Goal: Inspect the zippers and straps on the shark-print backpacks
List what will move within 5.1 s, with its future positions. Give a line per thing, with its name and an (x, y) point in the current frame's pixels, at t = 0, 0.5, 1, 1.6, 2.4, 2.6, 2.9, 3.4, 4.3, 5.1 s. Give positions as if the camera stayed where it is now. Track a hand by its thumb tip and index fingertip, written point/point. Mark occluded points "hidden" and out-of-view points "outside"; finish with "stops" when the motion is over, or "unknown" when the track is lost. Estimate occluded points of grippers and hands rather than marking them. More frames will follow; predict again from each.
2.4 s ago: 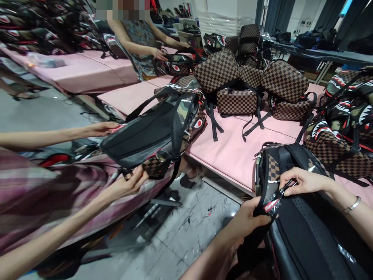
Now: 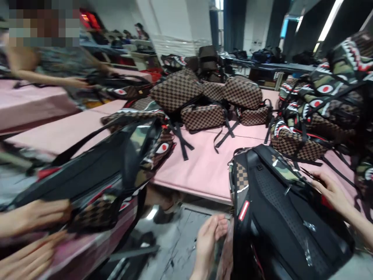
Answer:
checkered camo shark-print backpack: (283, 216) (287, 212) (281, 204) (285, 206) (294, 207) (293, 207) (297, 208) (285, 205) (288, 207) (289, 208)
black thread snips with red cloth: (312, 177) (367, 225) (339, 253) (328, 255) (341, 241) (341, 237) (339, 237) (314, 261) (322, 231) (337, 232)
left hand: (225, 216)/(226, 217) (232, 205)/(242, 212) (274, 212)/(274, 202) (308, 238)/(314, 243) (311, 236)/(311, 245) (311, 237)/(311, 245) (306, 229)/(306, 245) (302, 221)/(293, 230) (305, 220)/(296, 226) (306, 222)/(297, 227)
right hand: (310, 182)/(307, 175) (356, 231)/(343, 215) (321, 258)/(309, 242) (311, 258)/(308, 244) (349, 247)/(341, 246) (348, 246)/(337, 240) (347, 241)/(339, 242) (307, 244)/(308, 254) (324, 233)/(318, 229) (330, 233)/(324, 227)

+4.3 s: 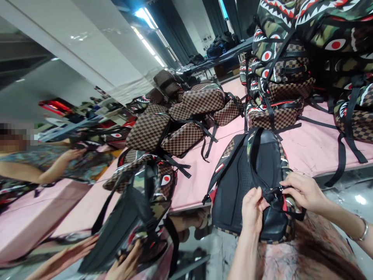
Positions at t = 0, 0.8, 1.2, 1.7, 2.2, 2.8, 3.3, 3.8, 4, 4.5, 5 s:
black thread snips with red cloth: (284, 188) (293, 184) (287, 191) (290, 189) (288, 193) (315, 200) (310, 215) (306, 228) (313, 213) (300, 221) (307, 207)
left hand: (263, 188)/(263, 195) (264, 189)/(264, 195) (265, 189)/(265, 196) (265, 190)/(267, 196) (266, 190)/(266, 197) (297, 234)/(297, 225) (305, 245)/(321, 243) unknown
right hand: (285, 189)/(282, 188) (287, 187)/(284, 185) (283, 195)/(280, 191) (290, 190)/(286, 187) (288, 192)/(285, 192) (298, 207)/(304, 221) unknown

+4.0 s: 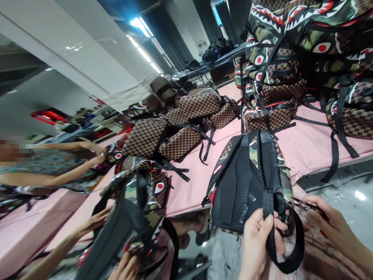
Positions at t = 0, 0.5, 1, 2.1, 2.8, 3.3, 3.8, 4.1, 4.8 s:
black thread snips with red cloth: (308, 206) (295, 214) (301, 200) (295, 206) (303, 209) (290, 194) (279, 199) (281, 191) (277, 196)
left hand: (272, 215)/(276, 216) (281, 215)/(285, 222) (284, 225)/(291, 234) (277, 215)/(277, 212) (274, 217)/(277, 217) (276, 201)/(271, 215) (258, 186)/(262, 184) (268, 194)/(266, 187) (266, 195)/(269, 198)
right hand: (307, 215)/(300, 207) (294, 217)/(287, 212) (295, 205)/(291, 201) (302, 210)/(290, 200) (307, 210)/(297, 206) (282, 196)/(277, 197) (272, 201)/(269, 197) (273, 198)/(272, 196) (273, 197)/(276, 195)

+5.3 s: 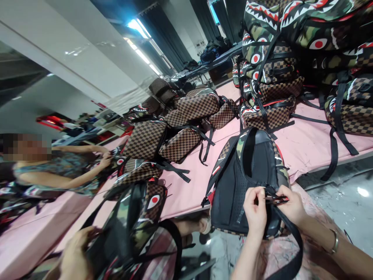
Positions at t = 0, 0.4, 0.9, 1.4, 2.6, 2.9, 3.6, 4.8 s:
checkered camo shark-print backpack: (249, 182) (249, 181) (249, 181) (249, 181) (251, 182) (251, 180) (248, 184) (263, 187)
black thread snips with red cloth: (278, 199) (279, 192) (283, 188) (296, 198) (298, 194) (301, 199) (289, 197) hidden
left hand: (262, 191)/(265, 193) (263, 191)/(264, 195) (275, 200)/(272, 201) (271, 194)/(272, 196) (277, 199)/(274, 203) (275, 200)/(275, 200) (273, 201)/(271, 205) (215, 212)/(211, 211)
right hand: (274, 199)/(279, 202) (269, 198)/(281, 195) (271, 203)/(278, 195) (297, 205)/(288, 194) (295, 195)/(290, 188) (296, 199)/(290, 199) (282, 201)/(279, 194) unknown

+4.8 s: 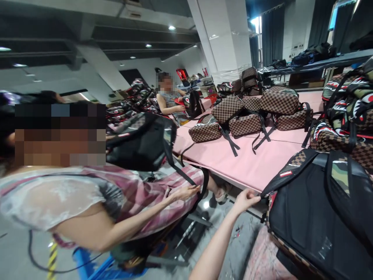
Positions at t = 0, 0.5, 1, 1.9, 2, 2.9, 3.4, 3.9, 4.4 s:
checkered camo shark-print backpack: (323, 214) (324, 212) (330, 210) (332, 214) stops
black thread snips with red cloth: hidden hidden (286, 185) (284, 196) (284, 196) (293, 197) (293, 204) (294, 199) (292, 195)
left hand: (261, 195)/(256, 191) (271, 182)/(279, 182) (273, 184)/(273, 180) (274, 191)/(274, 197) (276, 192)/(274, 197) (278, 196)/(277, 194) (278, 196)/(276, 195) (277, 195)/(276, 194) (270, 191)/(268, 193)

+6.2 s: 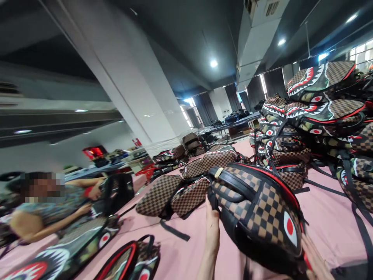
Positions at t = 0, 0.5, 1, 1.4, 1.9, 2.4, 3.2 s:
checkered camo shark-print backpack: (256, 218) (263, 214) (270, 209) (273, 206) (274, 208) (277, 205) (306, 211)
black thread snips with red cloth: hidden hidden (312, 225) (279, 188) (293, 195) (302, 192) (320, 186)
left hand: (212, 208)/(209, 194) (220, 200)/(214, 191) (255, 185)/(257, 188) (258, 177)/(259, 181) (233, 169)/(240, 176) (250, 211)/(244, 194) (292, 188)/(294, 185)

